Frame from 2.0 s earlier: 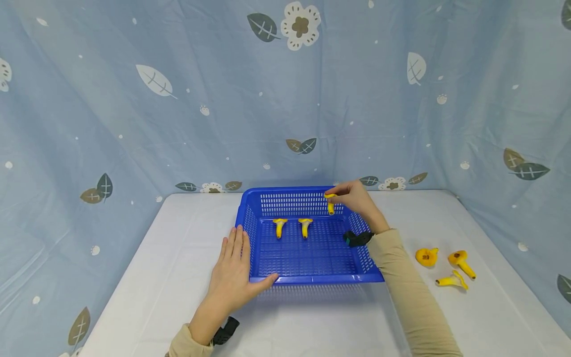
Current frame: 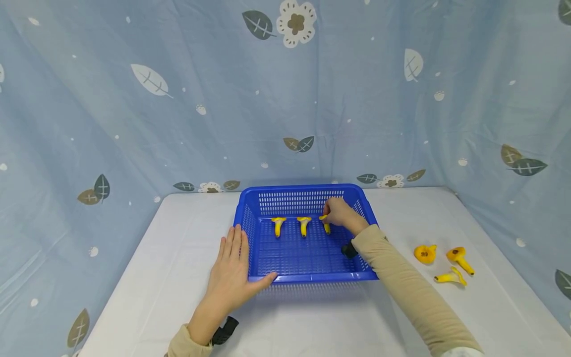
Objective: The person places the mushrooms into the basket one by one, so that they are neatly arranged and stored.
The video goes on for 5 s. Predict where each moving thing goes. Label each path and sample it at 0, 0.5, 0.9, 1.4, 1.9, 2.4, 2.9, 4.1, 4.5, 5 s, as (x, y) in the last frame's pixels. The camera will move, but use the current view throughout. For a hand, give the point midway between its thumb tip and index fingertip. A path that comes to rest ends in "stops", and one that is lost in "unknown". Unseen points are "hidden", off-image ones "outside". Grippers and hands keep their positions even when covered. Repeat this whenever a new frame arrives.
right hand: (323, 221) (324, 222) (323, 221) (321, 215) (323, 206) (340, 205) (372, 208) (417, 231) (427, 244) (430, 254)

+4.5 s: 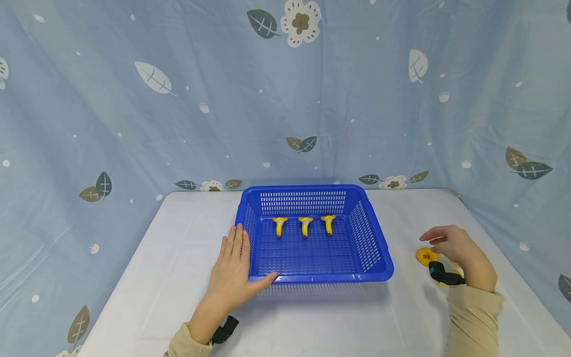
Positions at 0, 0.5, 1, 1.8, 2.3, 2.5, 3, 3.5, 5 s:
yellow chanterelle mushroom: (426, 256) (427, 257) (422, 253) (411, 239) (408, 234) (406, 233) (405, 229) (404, 226) (385, 221)
right hand: (429, 246) (433, 257) (426, 256) (411, 241) (403, 234) (401, 232) (400, 226) (401, 221) (382, 213)

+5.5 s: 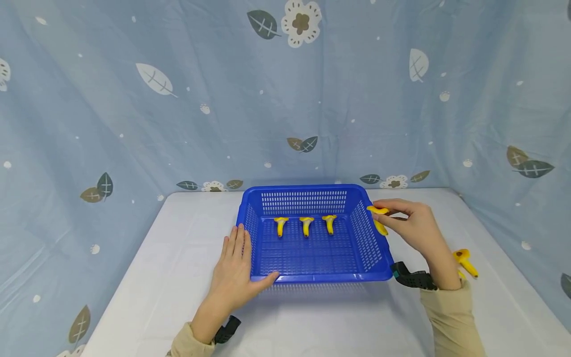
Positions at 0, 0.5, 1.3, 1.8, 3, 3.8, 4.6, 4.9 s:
yellow chanterelle mushroom: (378, 218) (356, 211) (314, 207) (290, 206) (279, 237) (278, 248) stops
right hand: (374, 211) (351, 205) (306, 203) (285, 203) (279, 235) (278, 246) stops

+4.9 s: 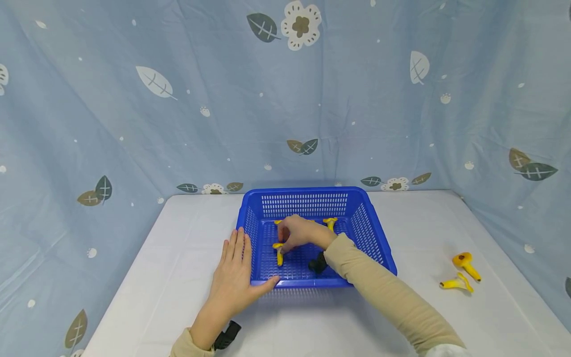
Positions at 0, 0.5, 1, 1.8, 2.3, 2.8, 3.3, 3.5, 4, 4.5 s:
right hand: (279, 250) (278, 239) (280, 226) (303, 217) (336, 220) (380, 217) (430, 217) (443, 221) (461, 244) (463, 261)

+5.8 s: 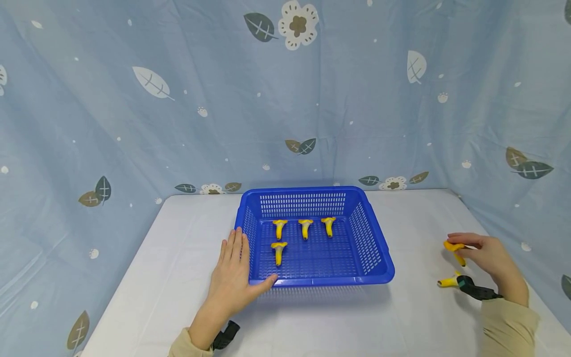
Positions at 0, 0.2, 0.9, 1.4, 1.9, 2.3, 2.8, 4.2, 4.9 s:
yellow chanterelle mushroom: (456, 252) (453, 249) (438, 238) (428, 232) (418, 226) (408, 221) (385, 213) (317, 217) (308, 238)
right hand: (451, 246) (448, 243) (436, 232) (429, 227) (418, 221) (407, 216) (385, 207) (313, 212) (308, 236)

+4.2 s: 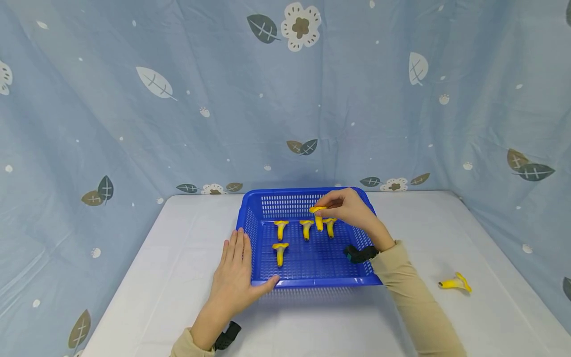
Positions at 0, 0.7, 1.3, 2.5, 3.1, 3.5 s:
yellow chanterelle mushroom: (319, 217) (310, 239) (308, 249) (307, 253) stops
right hand: (314, 213) (309, 237) (309, 246) (307, 251) (306, 245) (308, 238)

